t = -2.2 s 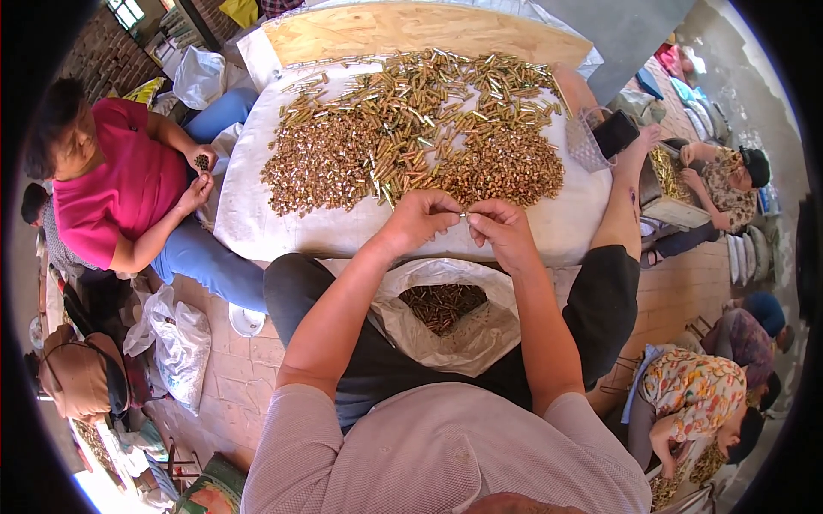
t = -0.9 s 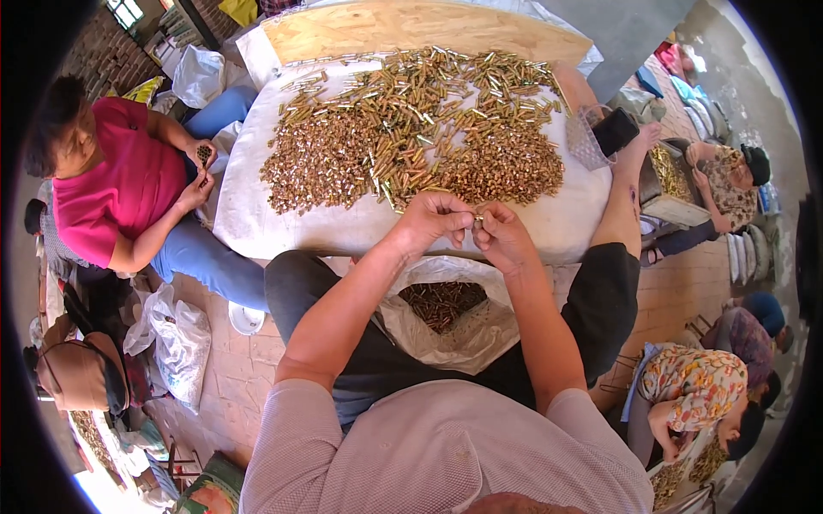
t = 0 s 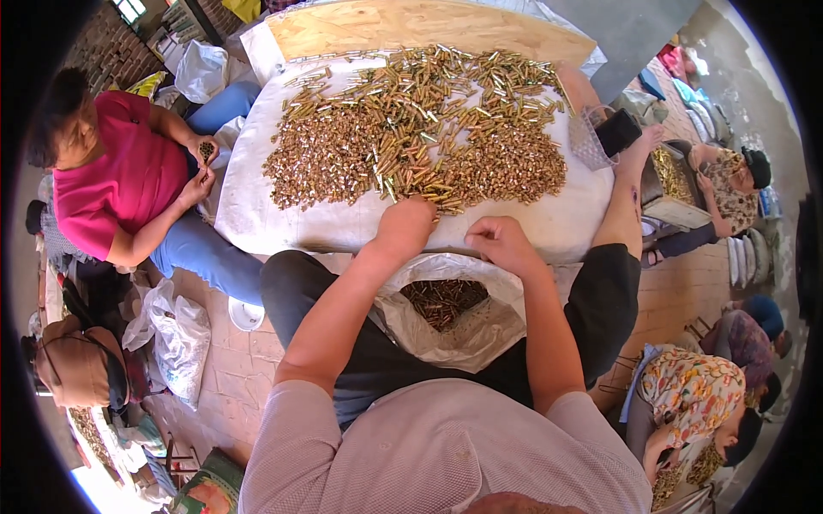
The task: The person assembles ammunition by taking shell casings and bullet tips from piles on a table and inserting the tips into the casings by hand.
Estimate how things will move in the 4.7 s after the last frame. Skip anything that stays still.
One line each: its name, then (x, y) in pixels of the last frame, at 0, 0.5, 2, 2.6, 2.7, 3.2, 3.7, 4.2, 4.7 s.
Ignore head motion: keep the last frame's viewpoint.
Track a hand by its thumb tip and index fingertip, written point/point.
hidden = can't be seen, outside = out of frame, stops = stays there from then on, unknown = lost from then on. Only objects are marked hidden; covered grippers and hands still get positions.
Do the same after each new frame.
brass shell casing: hidden (445, 207) (458, 211) (470, 214) (467, 214) hidden hidden hidden hidden
brass shell casing: hidden hidden hidden hidden hidden hidden (445, 195) (455, 197) (471, 206)
left hand: (431, 225)/(426, 221) (438, 217)/(442, 206) (451, 202)/(450, 202) (464, 201)/(462, 202) (459, 197)/(460, 201) (433, 205)/(433, 201) (440, 199)/(439, 194) (454, 192)/(454, 183) (463, 196)/(461, 195)
right hand: (467, 244)/(468, 242) (474, 211)/(477, 204) (473, 212)/(471, 210) (483, 205)/(478, 206) (483, 210)/(479, 210) (476, 217)/(474, 212) (474, 207)/(474, 205) (479, 207)/(475, 204) (484, 205)/(480, 204)

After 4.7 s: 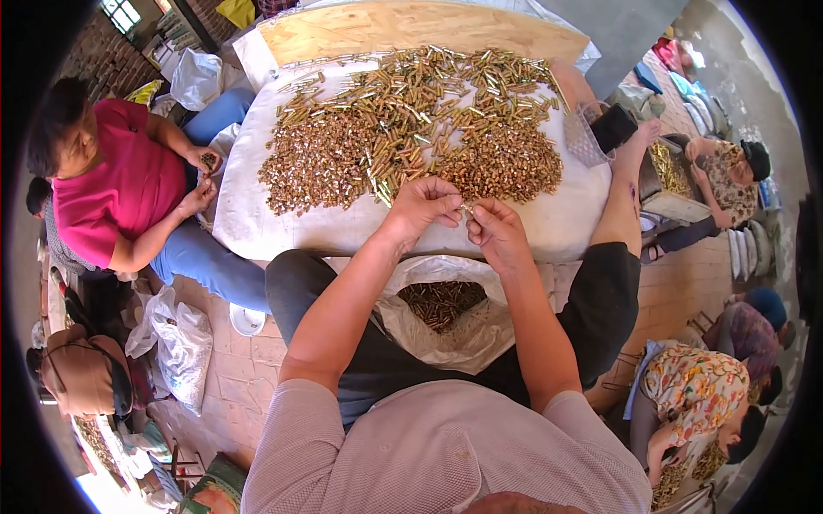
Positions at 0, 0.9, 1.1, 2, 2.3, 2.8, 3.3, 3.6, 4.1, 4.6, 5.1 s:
brass shell casing: (465, 207) (461, 232) hidden hidden hidden hidden hidden hidden hidden hidden hidden
brass shell casing: hidden hidden hidden (417, 184) (426, 191) (441, 197) (454, 203) (460, 203) (467, 208) (471, 211) (476, 211)
left hand: (457, 197)/(456, 195) (430, 188)/(427, 185) (395, 197)/(386, 192) (416, 194)/(415, 182) (426, 199)/(426, 188) (438, 206)/(439, 195) (448, 210)/(455, 201) (454, 211)/(461, 201) (459, 214)/(461, 208) (461, 215)/(467, 209) (466, 214)/(473, 211)
right hand: (479, 205)/(475, 204) (478, 227)/(477, 229) (464, 251)/(464, 252) (494, 199)/(489, 187) (488, 209)/(483, 201) (490, 214)/(487, 207) (483, 208)/(481, 204) (486, 202)/(482, 200) (482, 198)/(480, 205) (483, 201)/(480, 209) (488, 201)/(482, 212)

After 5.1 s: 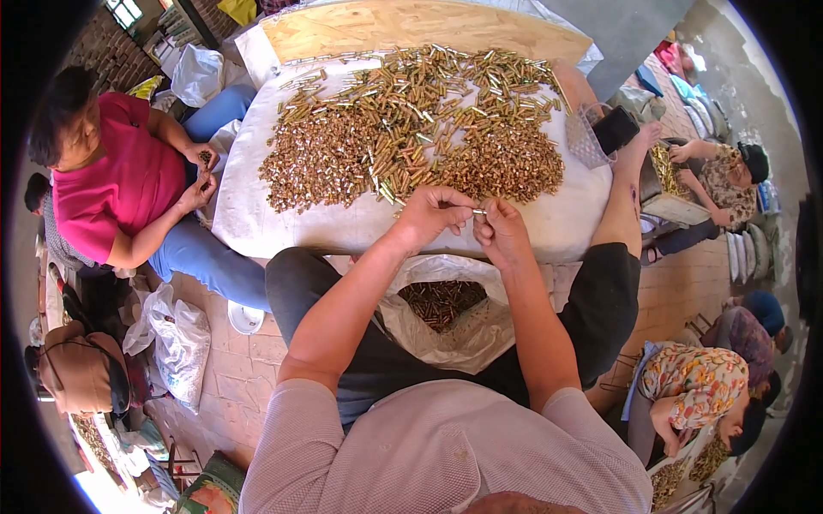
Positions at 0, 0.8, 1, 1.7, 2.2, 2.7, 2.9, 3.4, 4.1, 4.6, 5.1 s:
brass shell casing: hidden hidden hidden hidden (467, 194) (476, 201) (476, 203) (475, 206) (484, 208) (491, 213) (497, 216)
left hand: (468, 213)/(475, 210) (478, 208)/(482, 206) (463, 198)/(465, 192) (445, 204)/(446, 201) (462, 186)/(464, 179) (468, 190)/(467, 188) (468, 191)/(467, 189) (472, 198)/(472, 195) (476, 202)/(478, 200) (483, 202)/(485, 203) (487, 204)/(490, 207)
right hand: (490, 201)/(484, 212) (499, 202)/(493, 203) (501, 212)/(497, 214) (483, 217)/(487, 211) (491, 202)/(487, 200) (492, 204)/(489, 202) (493, 205)/(489, 203) (491, 207)/(489, 206) (497, 211)/(494, 210) (503, 214)/(503, 218) (505, 213)/(507, 213)

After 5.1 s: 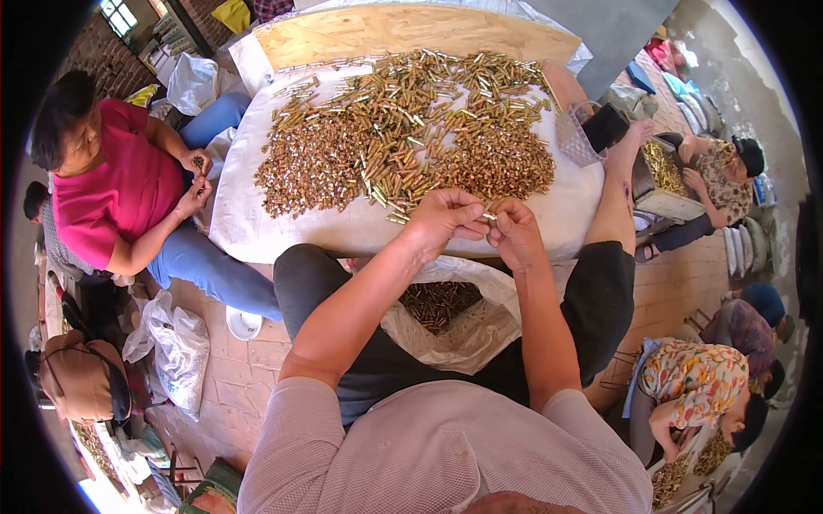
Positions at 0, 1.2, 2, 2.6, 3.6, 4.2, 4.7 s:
brass shell casing: hidden hidden (417, 215) (433, 212) (448, 218) (461, 221) (449, 294)
left hand: (478, 205)/(481, 207) (397, 221)/(399, 216) (420, 221)/(420, 217) (426, 202)/(428, 193) (441, 210)/(439, 208) (451, 210)/(453, 209) (410, 214)/(411, 204)
right hand: (497, 213)/(498, 213) (452, 259)/(452, 260) (475, 215)/(474, 211) (462, 220)/(461, 217) (460, 221)/(459, 218) (471, 214)/(467, 213) (451, 263)/(449, 263)

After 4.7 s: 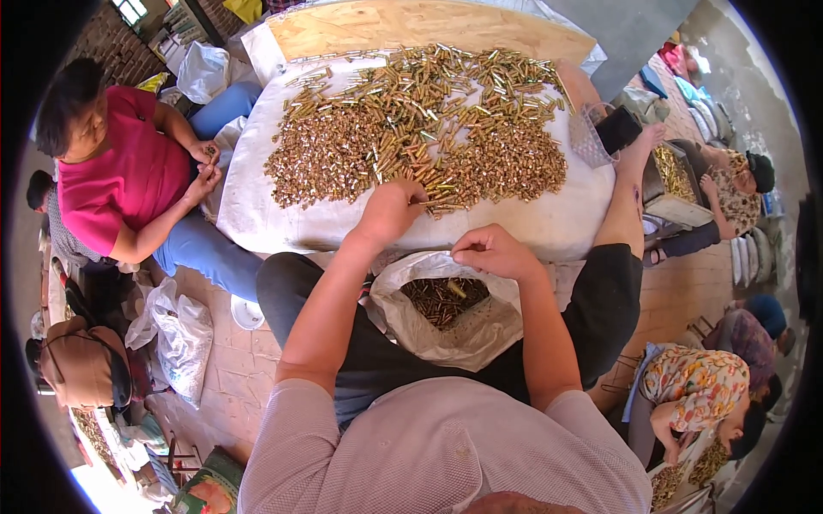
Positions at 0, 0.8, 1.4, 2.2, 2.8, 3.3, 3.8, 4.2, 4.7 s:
brass shell casing: hidden hidden (457, 192) (484, 193) (489, 197) (489, 202) (504, 211) (501, 211) (467, 235)
left hand: (420, 207)/(422, 197) (431, 203)/(430, 198) (453, 191)/(455, 189) (475, 191)/(477, 190) (482, 198)/(485, 196) (482, 202)/(484, 200) (496, 207)/(498, 208) (495, 208)/(496, 208) (422, 180)/(421, 174)
right hand: (460, 258)/(458, 258) (479, 209)/(477, 206) (475, 203)/(477, 197) (498, 200)/(494, 197) (500, 200)/(498, 197) (500, 205)/(497, 202) (513, 206)/(509, 206) (513, 207)/(509, 208) (484, 232)/(481, 230)

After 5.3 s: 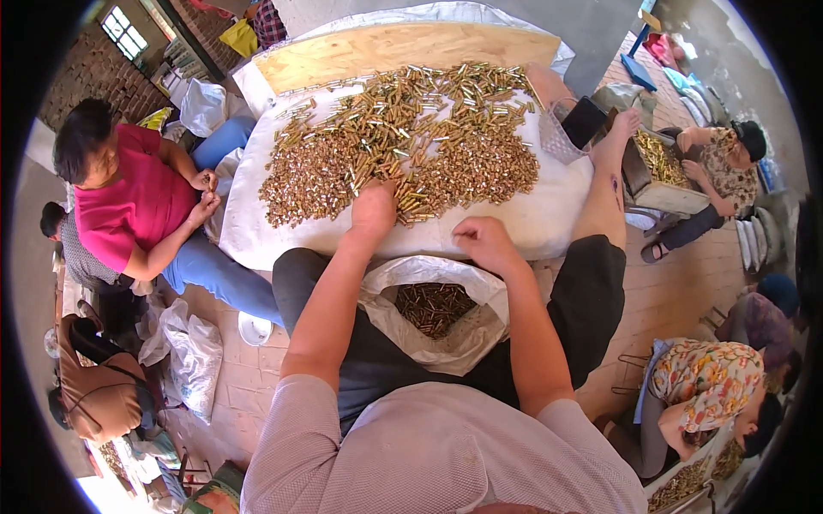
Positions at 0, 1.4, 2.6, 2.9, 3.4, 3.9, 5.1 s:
brass shell casing: hidden (442, 208) (459, 217) (446, 221) hidden hidden hidden
brass shell casing: hidden hidden hidden hidden hidden (406, 190) (441, 203)
left hand: (391, 198)/(390, 193) (434, 212)/(439, 208) (451, 215)/(459, 210) (431, 204)/(433, 195) (396, 191)/(395, 188) (407, 199)/(406, 188) (433, 193)/(434, 190)
right hand: (452, 247)/(451, 242) (456, 211)/(455, 204) (472, 211)/(467, 210) (465, 214)/(465, 215) (467, 220)/(466, 214) (470, 211)/(467, 207) (453, 204)/(450, 200)

